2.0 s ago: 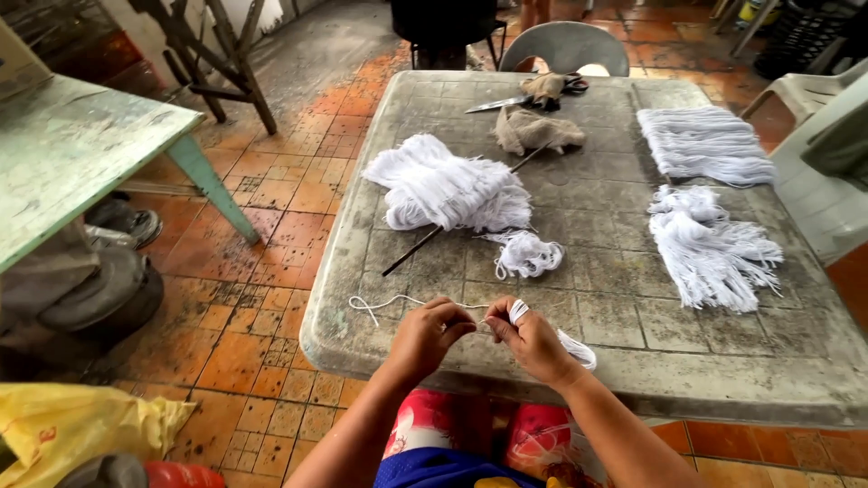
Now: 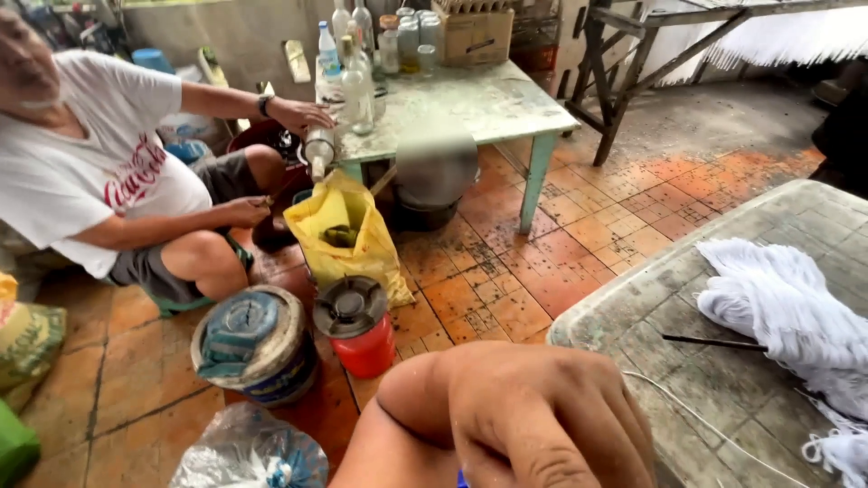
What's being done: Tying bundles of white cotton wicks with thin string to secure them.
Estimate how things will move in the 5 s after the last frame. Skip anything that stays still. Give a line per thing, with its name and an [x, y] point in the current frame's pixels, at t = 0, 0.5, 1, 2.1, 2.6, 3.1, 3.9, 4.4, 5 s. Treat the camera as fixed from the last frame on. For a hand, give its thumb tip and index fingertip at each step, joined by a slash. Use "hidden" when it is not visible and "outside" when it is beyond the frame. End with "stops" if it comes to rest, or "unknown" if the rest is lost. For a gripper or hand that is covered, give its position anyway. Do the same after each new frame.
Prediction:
single white wick string: hidden hidden hidden [734, 448] [687, 433] [724, 447] [758, 459] [749, 456] [802, 458]
left hand: outside [761, 460]/[847, 445] [759, 438]/[770, 456] [647, 361]/[646, 362] [438, 272]/[345, 248] [753, 380]/[776, 375] [686, 368]/[685, 364] [642, 377]/[642, 372] [660, 353]/[663, 347]

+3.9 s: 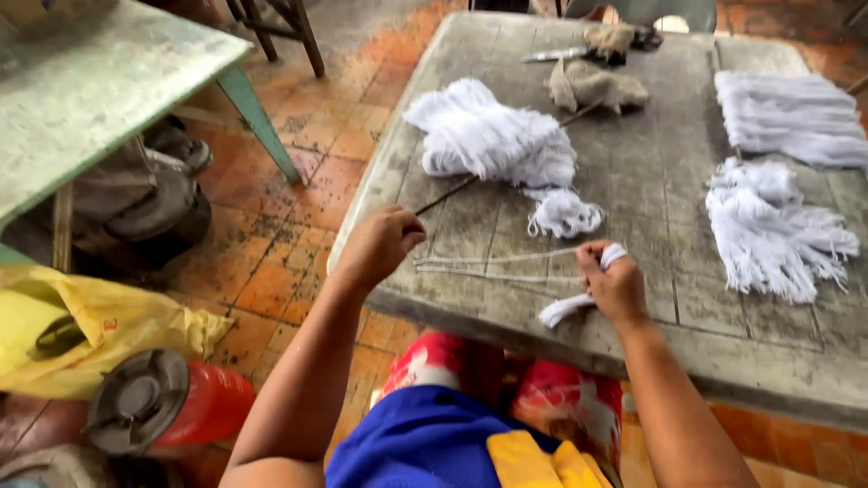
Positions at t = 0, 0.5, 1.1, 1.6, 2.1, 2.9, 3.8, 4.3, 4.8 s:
thin bundle of white wicks: [597, 278] [601, 273] [615, 305] [545, 303] [579, 300] [562, 284] [547, 305] [769, 330] [611, 233]
small tangled clump of white wicks: [563, 213] [563, 213] [563, 213] [563, 213] [563, 213] [563, 213] [563, 213] [563, 213] [569, 230]
single white wick string: [499, 266] [495, 267] [513, 250] [442, 283] [529, 281] [516, 263] [514, 285] [709, 299] hidden
left hand: [425, 237]/[423, 233] [410, 262]/[409, 257] [400, 240]/[402, 232] [528, 281]/[541, 260] [529, 287]/[522, 289] [509, 265]/[508, 260] [516, 281]/[517, 276] [532, 238]/[529, 240] [596, 219]/[595, 219]
right hand: [581, 249]/[580, 257] [581, 249]/[579, 252] [638, 262]/[632, 263] [517, 297]/[521, 290] [539, 290]/[539, 286] [522, 282]/[519, 281] [556, 289]/[545, 306] outside [562, 248]/[594, 203]

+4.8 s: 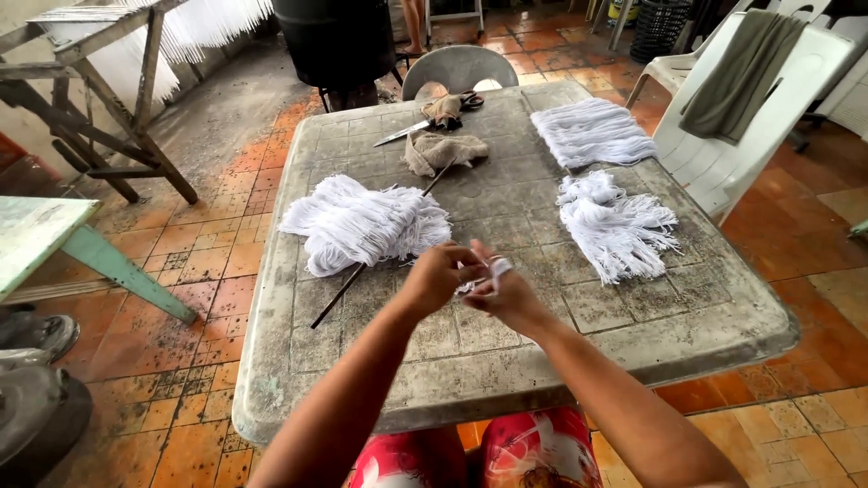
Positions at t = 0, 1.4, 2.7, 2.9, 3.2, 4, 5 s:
thin bundle of white wicks: [498, 271] [539, 265] [477, 342] [466, 350] [503, 338] [525, 351] [527, 353]
small tangled clump of white wicks: [468, 278] [507, 234] [430, 268] stops
single white wick string: hidden [434, 191] [414, 356] [400, 352] [438, 317] [451, 332] [433, 339]
left hand: [478, 266]/[478, 266] outside [371, 299]/[371, 300] [409, 328]/[402, 319] [401, 329]/[411, 334] [403, 345]/[397, 343] [353, 362]/[344, 359]
right hand: [464, 300]/[475, 251] [535, 209]/[536, 214] [455, 306]/[454, 311] [442, 331]/[442, 334] [478, 314]/[477, 316] [503, 316]/[505, 320] [509, 311]/[512, 323]

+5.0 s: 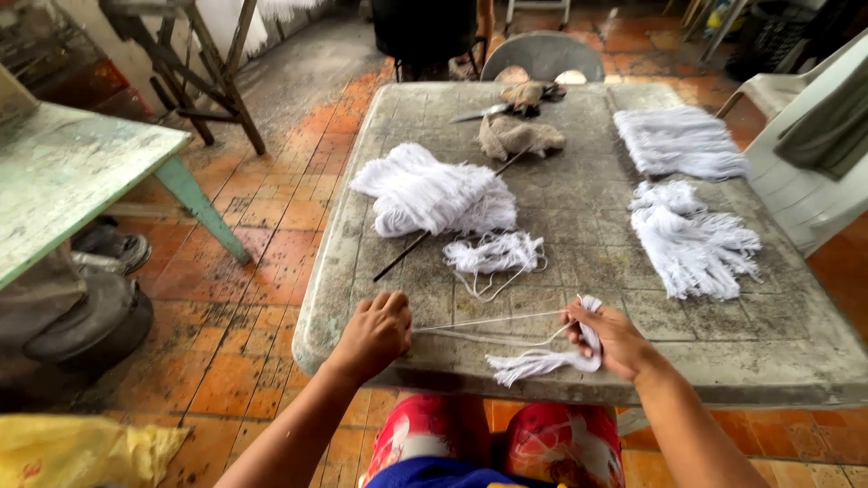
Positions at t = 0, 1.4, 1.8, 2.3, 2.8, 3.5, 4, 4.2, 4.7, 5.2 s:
thin bundle of white wicks: [583, 355] [499, 389] [534, 348] [533, 349] [566, 348] [538, 251] [610, 288] [572, 274] [539, 321] [544, 329]
small tangled clump of white wicks: [494, 253] [494, 253] [494, 253] [494, 253] [494, 253] [496, 254] [542, 254] stops
single white wick string: [488, 323] [420, 341] [495, 334] [493, 334] [532, 321] hidden hidden hidden hidden hidden
single white wick string: hidden hidden hidden hidden hidden [467, 279] [180, 327] [200, 286] [473, 284] [469, 304]
left hand: [407, 329]/[398, 324] [495, 370]/[501, 365] [490, 343]/[488, 336] [489, 339]/[485, 341] [481, 323]/[482, 323] [432, 281]/[429, 285] [115, 203]/[134, 187] [348, 212]/[356, 212] [422, 271]/[414, 272] [394, 295]/[388, 297]
right hand: [572, 310]/[572, 323] [497, 351]/[486, 348] [504, 338]/[499, 339] [509, 340]/[506, 342] [590, 337]/[568, 308] [531, 264]/[531, 251] [591, 237]/[606, 209] [555, 235]/[544, 233] [532, 285]/[534, 291] [546, 285]/[549, 298]

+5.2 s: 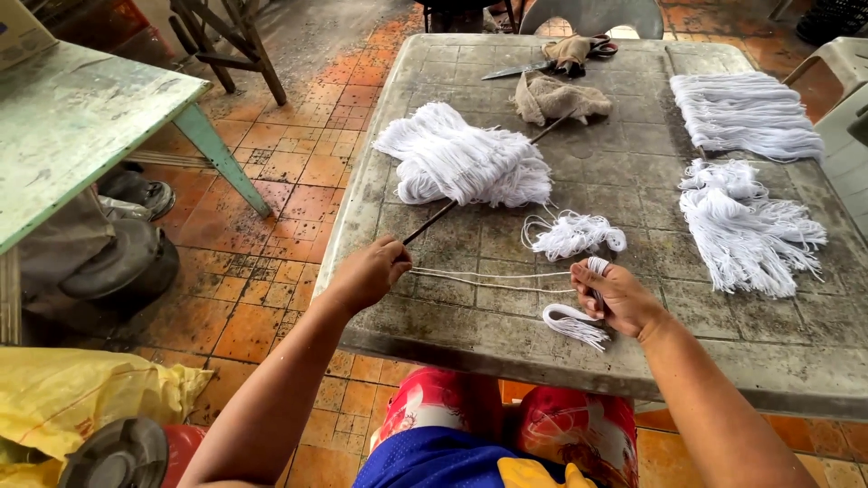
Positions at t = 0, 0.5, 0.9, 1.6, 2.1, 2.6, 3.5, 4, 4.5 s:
thin bundle of white wicks: [570, 312] [606, 300] [538, 323] [538, 325] [562, 328] [559, 333] [604, 326] [584, 262] [610, 278]
small tangled clump of white wicks: [575, 235] [575, 235] [575, 235] [575, 235] [575, 235] [575, 235] [570, 236] [521, 273] [560, 253]
single white wick string: [491, 279] [508, 258] [407, 311] [427, 334] [524, 318] [537, 319] hidden hidden hidden
left hand: [411, 264]/[404, 266] [406, 266]/[403, 262] [497, 297]/[508, 278] [522, 345]/[530, 348] [518, 323]/[515, 323] [522, 324]/[520, 322] [520, 312]/[522, 311] [487, 247]/[492, 245] [328, 192]/[328, 206]
right hand: [576, 265]/[578, 279] [623, 253]/[618, 255] [503, 321]/[508, 312] [529, 324]/[517, 319] [531, 319]/[528, 320] [571, 313]/[562, 326] [550, 249]/[579, 216] [542, 267]/[535, 264] [604, 237]/[595, 231]

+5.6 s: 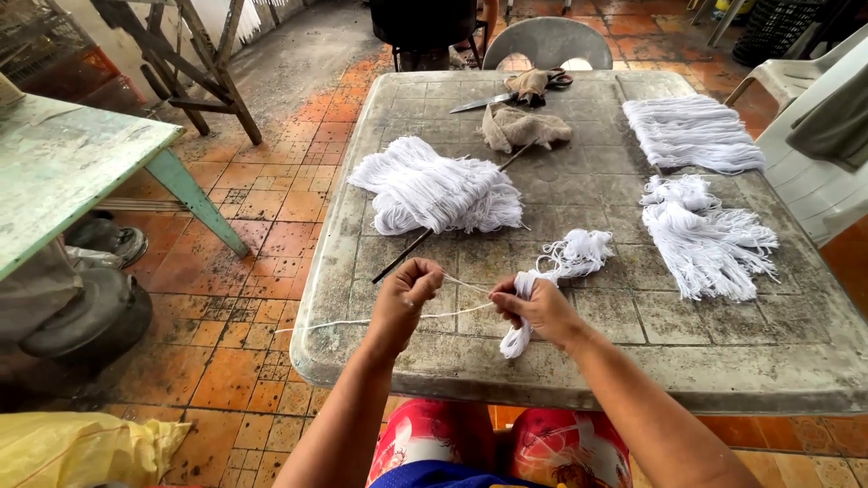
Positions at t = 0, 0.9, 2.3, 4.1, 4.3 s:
thin bundle of white wicks: [522, 312] [547, 335] [553, 353] [537, 333] [560, 348]
single white wick string: [454, 305] [454, 326] [461, 318] [491, 324] [520, 337]
left hand: [443, 273]/[441, 276] [368, 300]/[361, 309] [380, 323]/[370, 321] [490, 324]/[484, 322] [510, 343]/[510, 335]
right hand: [494, 299]/[494, 297] [540, 316]/[542, 316] [554, 303]/[562, 321] [507, 320]/[505, 322] [531, 339]/[530, 332]

